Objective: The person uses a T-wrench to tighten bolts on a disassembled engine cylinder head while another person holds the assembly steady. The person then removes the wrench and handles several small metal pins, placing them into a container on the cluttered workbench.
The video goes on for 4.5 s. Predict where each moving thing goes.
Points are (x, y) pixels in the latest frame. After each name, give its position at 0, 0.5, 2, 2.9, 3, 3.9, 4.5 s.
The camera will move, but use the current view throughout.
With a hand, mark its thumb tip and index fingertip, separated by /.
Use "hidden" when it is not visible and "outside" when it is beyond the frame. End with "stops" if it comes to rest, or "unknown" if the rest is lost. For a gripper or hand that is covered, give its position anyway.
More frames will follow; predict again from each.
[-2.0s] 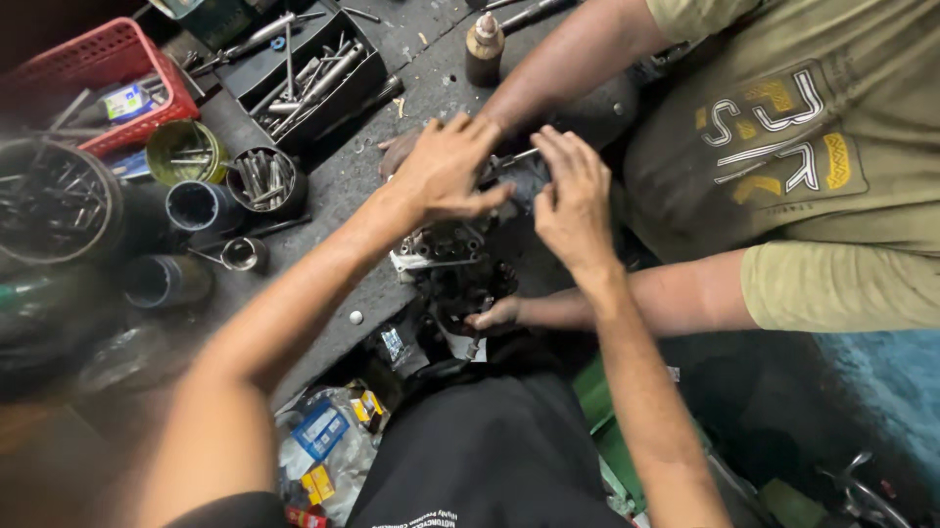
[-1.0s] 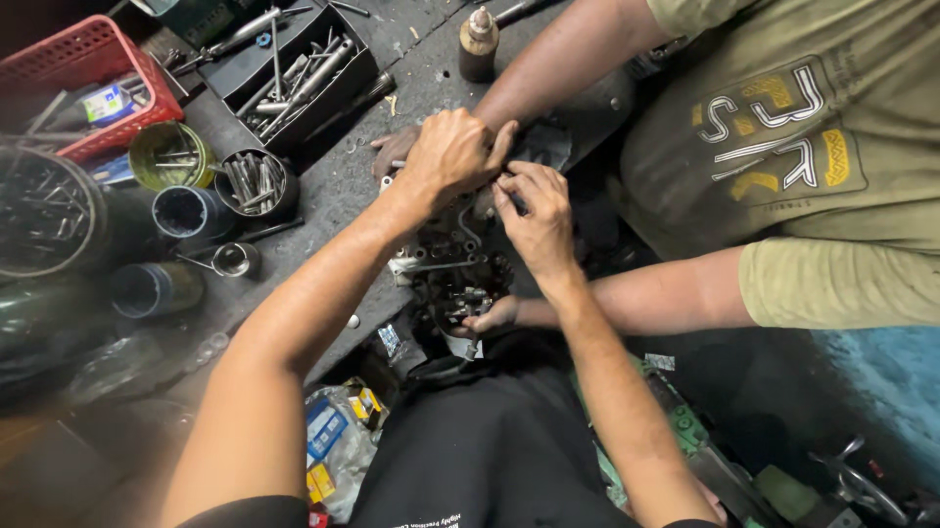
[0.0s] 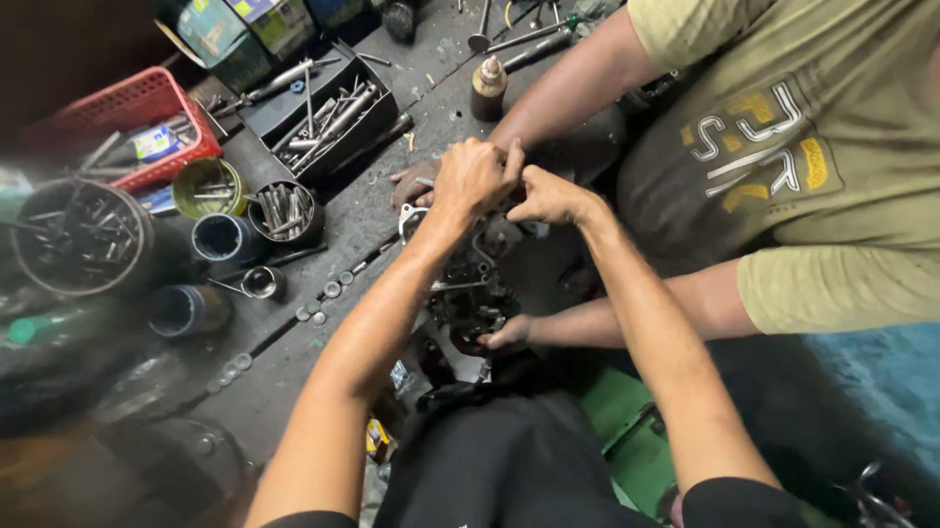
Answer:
silver T-handle tap wrench: (508, 185) (510, 199) (492, 202) (483, 195) (483, 195) (487, 191) (489, 178)
left hand: (522, 146)/(499, 167) (548, 175)/(519, 186) (511, 261)/(499, 232) (471, 263)/(465, 239) (468, 261)/(462, 242) (415, 179)/(400, 154) (515, 107)/(497, 89)
right hand: (512, 221)/(495, 202) (506, 233)/(509, 222) (480, 166)/(475, 157) (496, 141)/(498, 132) (498, 139)/(504, 134) (551, 196)/(556, 191) (460, 236)/(469, 242)

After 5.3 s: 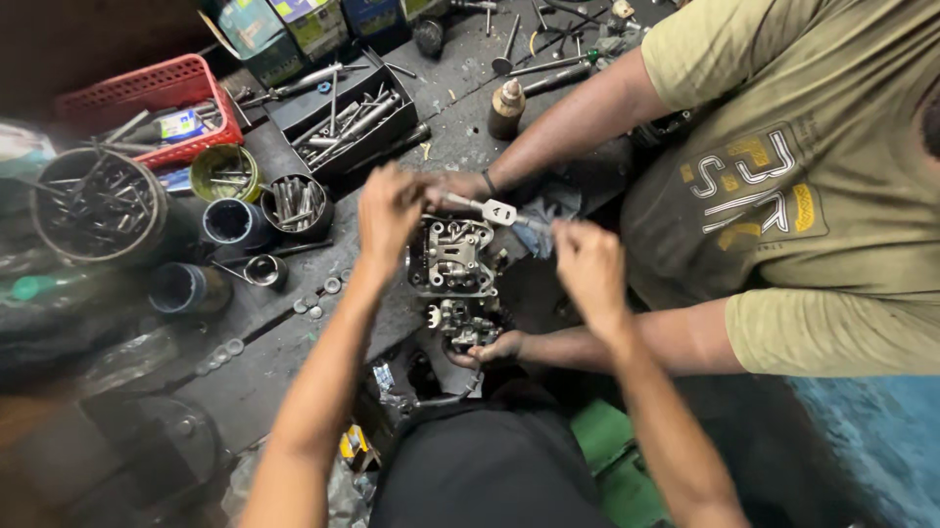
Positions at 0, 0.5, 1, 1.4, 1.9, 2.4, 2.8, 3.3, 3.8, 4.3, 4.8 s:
left hand: (430, 194)/(427, 179) (479, 223)/(471, 206) (476, 142)/(478, 107) (476, 240)/(469, 222) (475, 154)/(468, 115) (463, 279)/(462, 247) (514, 159)/(524, 110) (467, 284)/(478, 244) (546, 150)/(566, 132) (445, 253)/(457, 224) (506, 185)/(511, 157)
right hand: (559, 225)/(558, 228) (530, 195)/(536, 199) (518, 270)/(517, 272) (555, 183)/(561, 185) (521, 277)/(514, 271) (552, 179)/(555, 180) (490, 284)/(488, 288) (538, 159)/(546, 165) (459, 251)/(463, 262) (553, 175)/(558, 190) (487, 228)/(491, 241)

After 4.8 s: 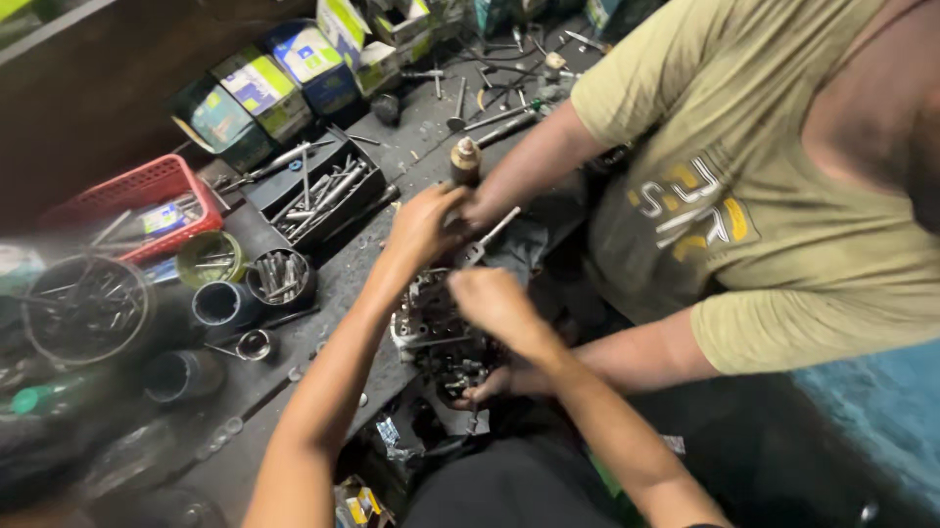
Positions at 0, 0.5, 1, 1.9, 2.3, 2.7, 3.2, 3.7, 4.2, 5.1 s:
left hand: (469, 232)/(469, 206) (414, 229)/(409, 201) (448, 302)/(441, 271) (443, 251)/(427, 243) (441, 305)/(431, 301) (453, 302)/(443, 285) (436, 305)/(437, 285) (478, 200)/(490, 161) (474, 311)/(456, 281) (465, 318)/(456, 294)
right hand: (458, 275)/(465, 287) (519, 282)/(521, 293) (518, 213)/(524, 213) (501, 257)/(488, 268) (495, 255)/(488, 263) (495, 253)/(489, 261) (497, 218)/(500, 216) (463, 300)/(470, 317) (483, 263)/(473, 273) (480, 208)/(477, 198)

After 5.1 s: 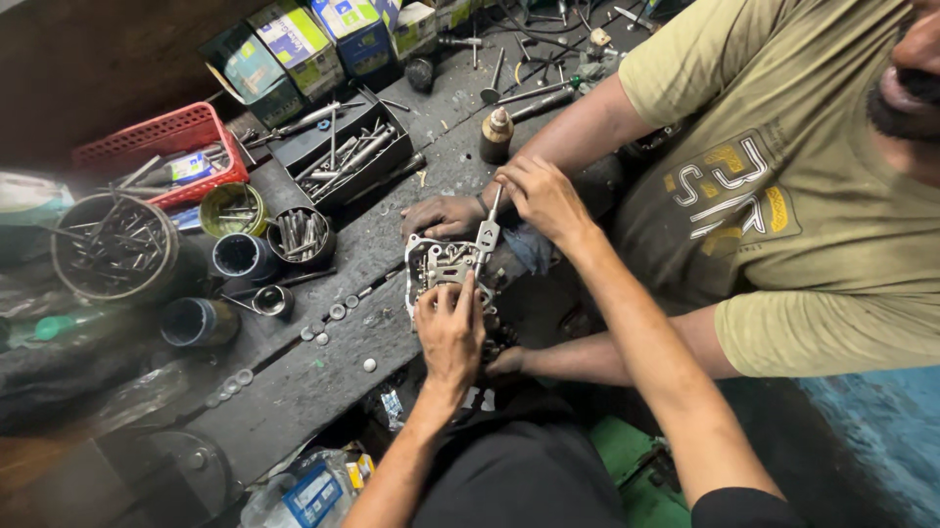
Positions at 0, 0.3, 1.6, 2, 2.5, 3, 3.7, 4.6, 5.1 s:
left hand: (478, 294)/(471, 269) (424, 262)/(428, 232) (488, 180)/(492, 157) (468, 263)/(458, 241) (441, 200)/(425, 180) (451, 245)/(441, 231) (432, 301)/(422, 280) (467, 315)/(405, 277) (478, 303)/(411, 271)
right hand: (502, 182)/(499, 172) (532, 211)/(537, 217) (482, 293)/(482, 291) (530, 197)/(542, 196) (537, 272)/(540, 279) (520, 242)/(514, 253) (492, 253)/(486, 257) (514, 275)/(492, 242) (507, 286)/(480, 260)

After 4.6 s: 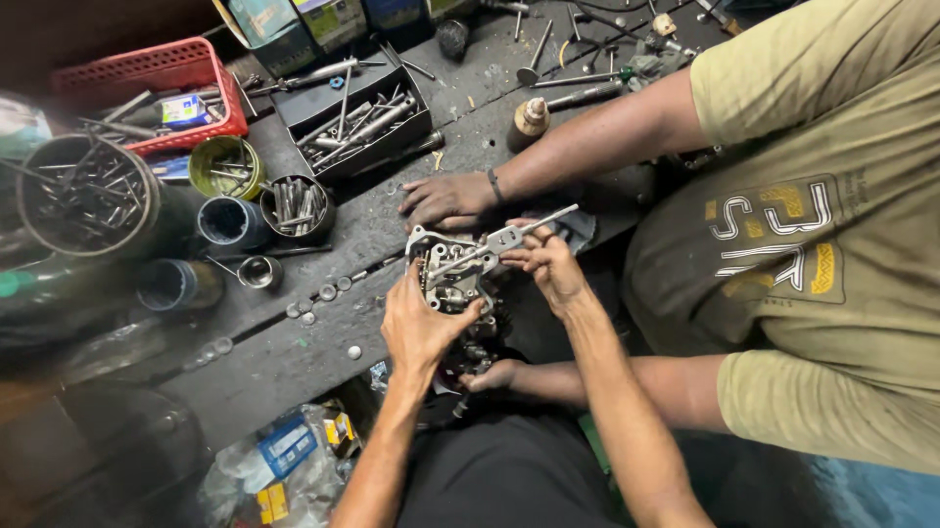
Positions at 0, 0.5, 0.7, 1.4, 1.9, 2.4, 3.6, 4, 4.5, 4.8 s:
silver T-handle tap wrench: (504, 241) (501, 237) (500, 236) (427, 260) (408, 318) (425, 322) (526, 247) (526, 245) (525, 242) (523, 251)
metal engine cylinder head: (455, 290) (461, 288) (464, 287) (455, 320) (475, 409) (489, 427) (480, 311) stops
left hand: (478, 305)/(417, 259) (491, 294)/(424, 253) (490, 297)/(426, 254) (453, 321)/(394, 274) (418, 398)/(455, 355) (427, 396)/(472, 398) (512, 301)/(442, 254) (473, 286)/(470, 259) (461, 247)/(465, 232) (519, 191)/(536, 174)
right hand: (530, 266)/(511, 227) (521, 275)/(496, 244) (516, 281)/(493, 250) (520, 284)/(496, 241) (426, 314)/(380, 319) (425, 307)/(406, 312) (556, 234)/(563, 217) (573, 225)/(583, 210) (585, 245)/(592, 247) (511, 304)/(516, 315)

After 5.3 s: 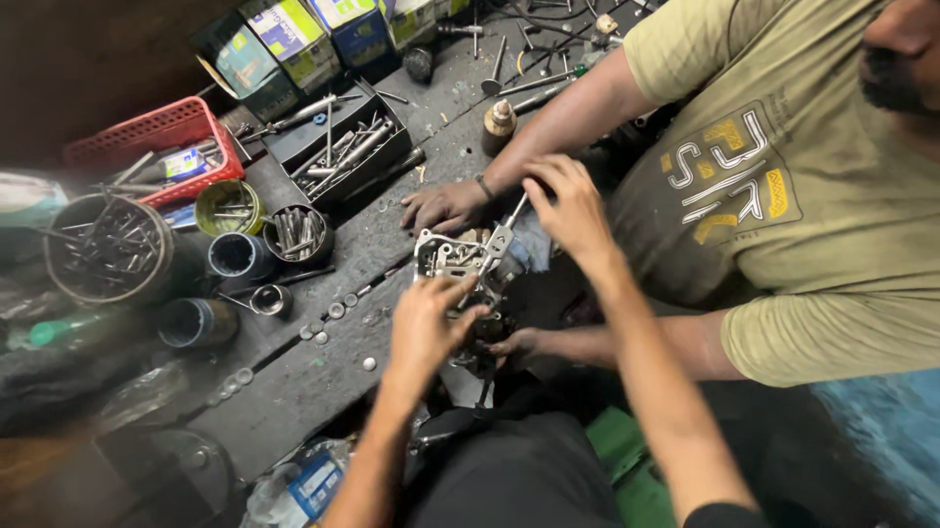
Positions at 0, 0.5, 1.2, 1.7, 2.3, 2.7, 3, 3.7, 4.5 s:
left hand: (481, 315)/(471, 282) (415, 236)/(415, 208) (457, 299)/(458, 267) (506, 173)/(503, 157) (451, 297)/(461, 260) (452, 185)/(445, 157) (554, 204)/(570, 178) (451, 194)/(444, 167) (457, 292)/(450, 272)
right hand: (530, 186)/(532, 175) (557, 236)/(563, 249) (549, 201)/(557, 204) (493, 306)/(490, 302) (540, 189)/(547, 194) (534, 283)/(538, 292) (454, 278)/(457, 281) (530, 289)/(535, 298) (503, 236)/(497, 248)

